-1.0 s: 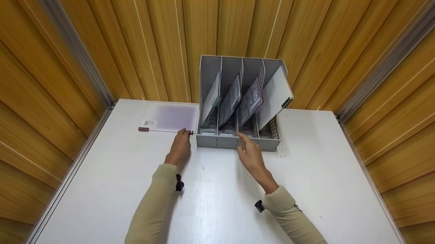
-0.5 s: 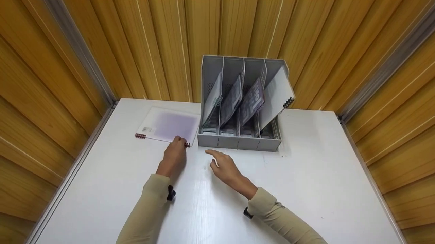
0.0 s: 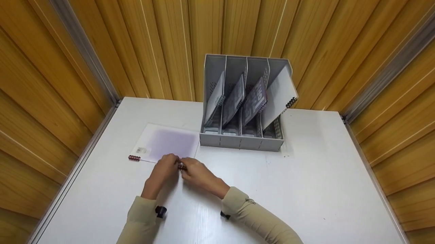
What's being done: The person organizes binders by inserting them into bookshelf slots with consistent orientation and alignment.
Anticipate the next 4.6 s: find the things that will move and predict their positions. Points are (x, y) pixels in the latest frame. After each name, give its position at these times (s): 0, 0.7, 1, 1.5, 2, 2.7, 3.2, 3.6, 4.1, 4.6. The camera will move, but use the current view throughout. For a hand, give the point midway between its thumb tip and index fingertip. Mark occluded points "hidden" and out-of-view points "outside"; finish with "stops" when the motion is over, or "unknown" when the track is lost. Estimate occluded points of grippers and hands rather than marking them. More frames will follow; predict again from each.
purple and white spiral notebook: (167, 144) (166, 147) (164, 152) (163, 151) (167, 138) (192, 120) (194, 114) (213, 121) (244, 129) (273, 129)
left hand: (181, 166) (134, 157) (126, 155) (137, 152) (149, 139) (194, 140) (208, 140) (182, 133) (205, 132) (205, 131)
right hand: (185, 167) (181, 174) (177, 187) (176, 191) (172, 173) (186, 156) unknown

